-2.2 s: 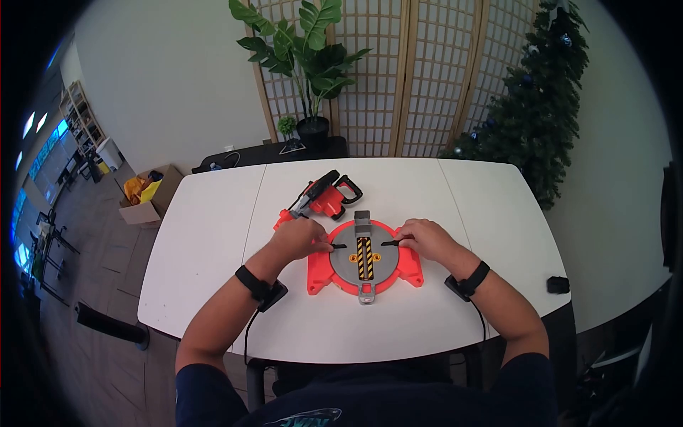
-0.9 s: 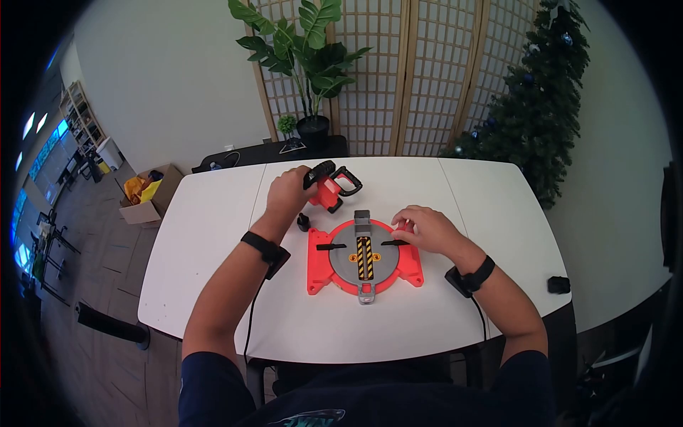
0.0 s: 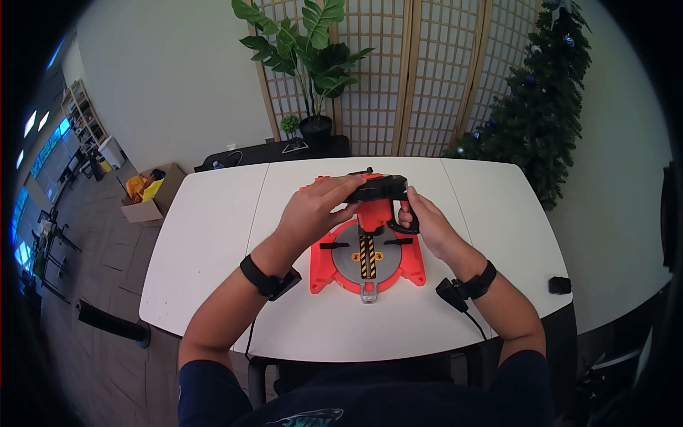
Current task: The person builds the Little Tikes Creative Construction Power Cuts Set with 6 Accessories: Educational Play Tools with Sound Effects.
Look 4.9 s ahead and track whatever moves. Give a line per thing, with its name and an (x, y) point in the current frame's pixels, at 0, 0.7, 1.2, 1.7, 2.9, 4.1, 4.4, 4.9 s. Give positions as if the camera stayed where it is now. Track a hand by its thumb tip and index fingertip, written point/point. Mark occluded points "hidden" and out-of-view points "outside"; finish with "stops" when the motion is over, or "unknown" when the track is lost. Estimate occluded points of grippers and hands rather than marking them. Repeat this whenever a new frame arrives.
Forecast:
orange and black toy saw head: (370, 199) (379, 206) (382, 211) (380, 212) (380, 205) (377, 194) stops
left hand: (352, 202)/(361, 177) (337, 232)/(323, 213) (344, 230)/(334, 225) (346, 224)/(333, 227) (349, 224)/(338, 215) (364, 222)/(356, 203) (364, 227)/(357, 205) (364, 222)/(350, 199)
right hand: (411, 182)/(401, 206) (427, 183)/(419, 205) (428, 193)/(430, 205) (417, 210)/(425, 214) (412, 191)/(424, 196) (383, 183)/(407, 174) (380, 187)/(407, 178) (380, 186)/(401, 175)

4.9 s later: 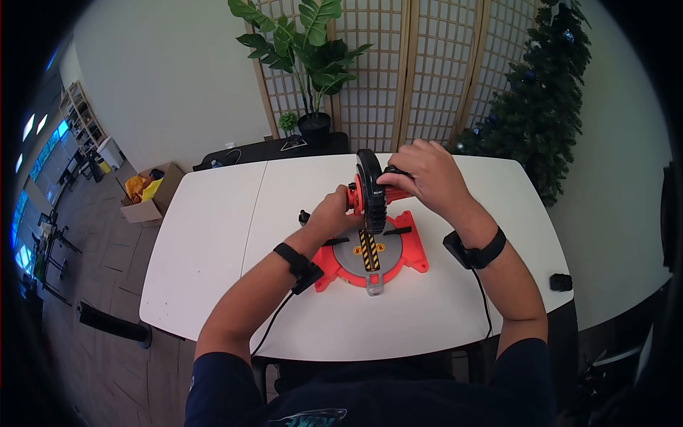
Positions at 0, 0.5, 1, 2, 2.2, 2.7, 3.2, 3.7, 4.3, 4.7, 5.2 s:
orange and black toy saw head: (372, 191) (374, 188) (374, 190) (376, 195) (375, 195) (375, 198) (376, 201) (377, 202) (379, 214) (381, 223) (381, 229)
right hand: (379, 181)/(401, 170) (383, 174)/(399, 164) (386, 181)/(397, 170) (385, 185)/(405, 180) (385, 182)/(405, 177) (385, 191)/(408, 184) (387, 198)/(411, 190) (389, 203)/(411, 192) (399, 232)/(413, 217) (405, 253)/(416, 236) (404, 261)/(413, 245)

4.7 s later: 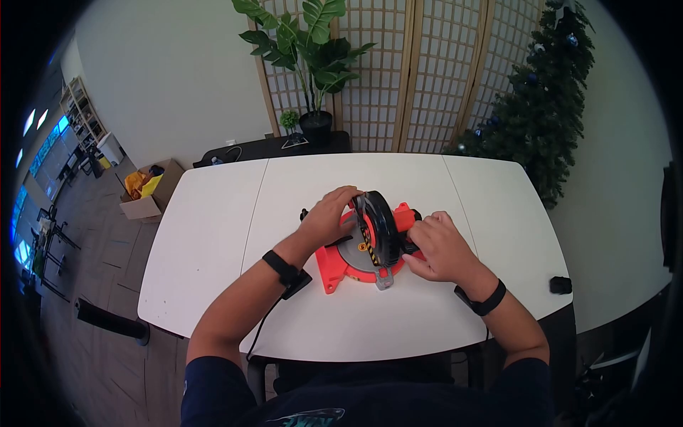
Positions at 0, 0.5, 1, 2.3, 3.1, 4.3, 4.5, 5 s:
orange and black toy saw head: (382, 225) (382, 231) (381, 210) (377, 203) stops
black toy screw knob: (303, 215) (303, 215) (303, 215) hidden (305, 212) (356, 256) (367, 267) (381, 263)
left hand: (352, 221)/(360, 191) (352, 222)/(360, 191) (355, 229)/(341, 188) (331, 217)/(323, 201) (307, 214)/(305, 204) (350, 260)/(344, 250) (360, 273)/(353, 260) (345, 257)/(338, 237)
right hand: (406, 256)/(417, 239) (404, 264)/(414, 248) (403, 218)/(416, 202) (406, 250)/(401, 208) (415, 259)/(392, 218) (384, 270)/(385, 250) (371, 278)/(372, 258) (385, 271)/(385, 254)

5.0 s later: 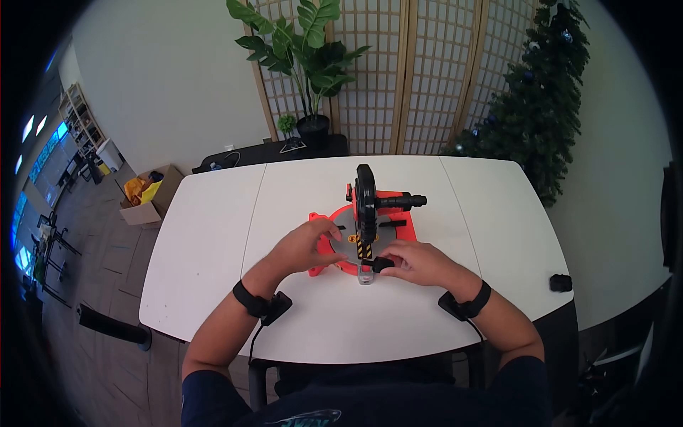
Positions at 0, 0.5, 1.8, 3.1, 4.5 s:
black toy screw knob: (379, 264) (397, 248) (373, 298) stops
left hand: (343, 258)/(336, 238) (329, 263)/(324, 215) unknown
right hand: (382, 272)/(383, 255) (398, 255)/(402, 242) (371, 290)/(378, 299) (369, 291)/(371, 302) (369, 289)/(368, 301)

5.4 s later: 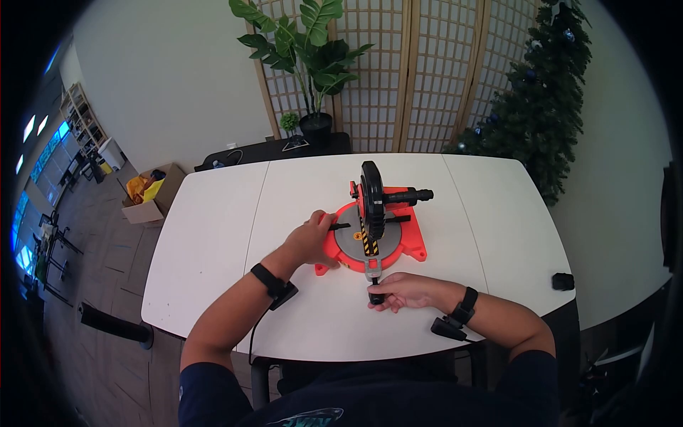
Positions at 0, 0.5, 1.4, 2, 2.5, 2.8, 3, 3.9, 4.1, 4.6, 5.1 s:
orange and black toy saw head: (375, 197) (375, 195) (371, 187) (372, 185) (372, 183) (370, 181) stops
black toy screw knob: (376, 294) (380, 292) (379, 286) (378, 285) (379, 283) (378, 282) (378, 281) (382, 280) stops
left hand: (333, 267)/(331, 215) (333, 265)/(332, 214) (340, 264)/(336, 213) (342, 257)/(358, 227) (342, 257)/(359, 235) (342, 257)/(356, 234) stops
right hand: (371, 286)/(372, 294) (371, 287)/(373, 292) (376, 282)/(374, 270) (375, 281)/(372, 267) (374, 278)/(373, 268) (377, 274)/(374, 267) (375, 275)/(374, 271) (377, 271)/(375, 270) stops

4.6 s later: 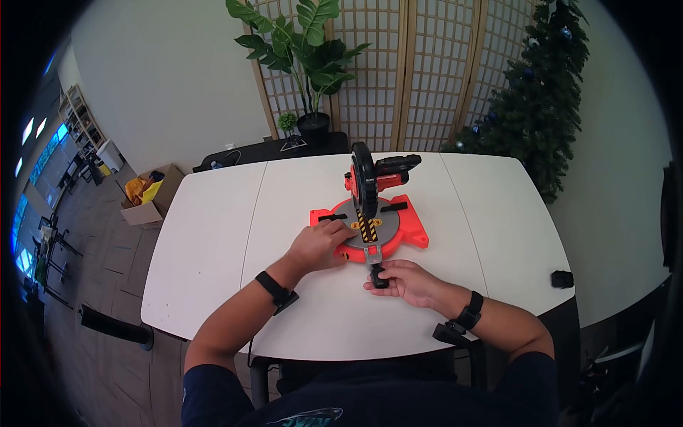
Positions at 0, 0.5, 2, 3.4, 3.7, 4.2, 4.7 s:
left hand: (341, 253)/(353, 231) (341, 253)/(352, 230) (332, 258)/(324, 204) stops

